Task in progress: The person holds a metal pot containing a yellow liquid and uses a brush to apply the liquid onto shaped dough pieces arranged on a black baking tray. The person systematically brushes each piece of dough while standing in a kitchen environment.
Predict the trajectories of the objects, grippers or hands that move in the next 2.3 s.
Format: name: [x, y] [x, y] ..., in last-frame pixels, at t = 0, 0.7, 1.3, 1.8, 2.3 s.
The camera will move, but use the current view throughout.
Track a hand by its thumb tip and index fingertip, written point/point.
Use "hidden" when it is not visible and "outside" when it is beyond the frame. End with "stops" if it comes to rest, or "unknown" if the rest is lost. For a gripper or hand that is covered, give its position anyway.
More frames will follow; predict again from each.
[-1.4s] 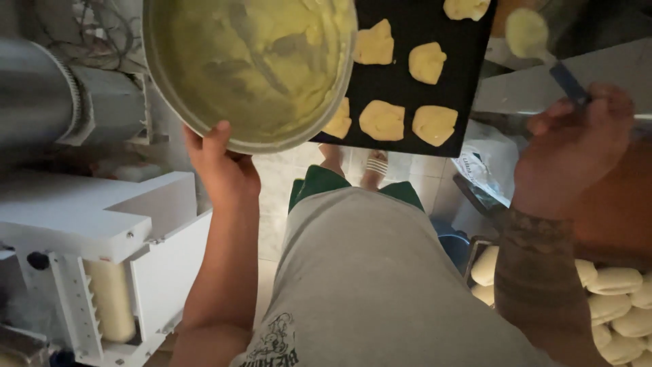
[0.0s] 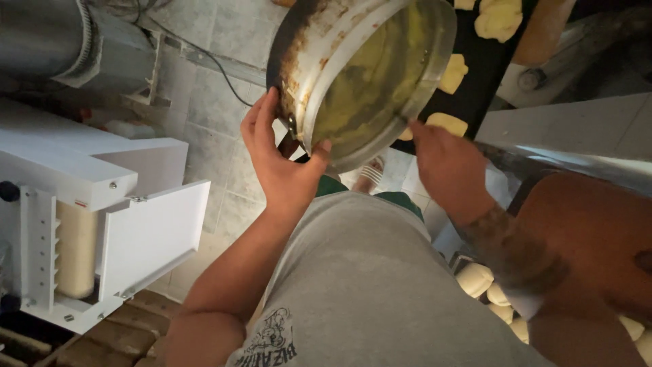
metal pot with scorched sides: [359, 76] [381, 79] [361, 80] [300, 84] [290, 91]
blue-handled spoon: [395, 118] [399, 121] [354, 139] [414, 120] [420, 127]
left hand: [328, 139]/[274, 91] [338, 159]/[300, 104] [322, 148]/[273, 99] [280, 129]/[227, 105] [267, 136]/[223, 114]
right hand: [428, 134]/[415, 114] [420, 130]/[415, 131] [390, 141]/[376, 138] [445, 134]/[435, 123] [447, 142]/[440, 134]

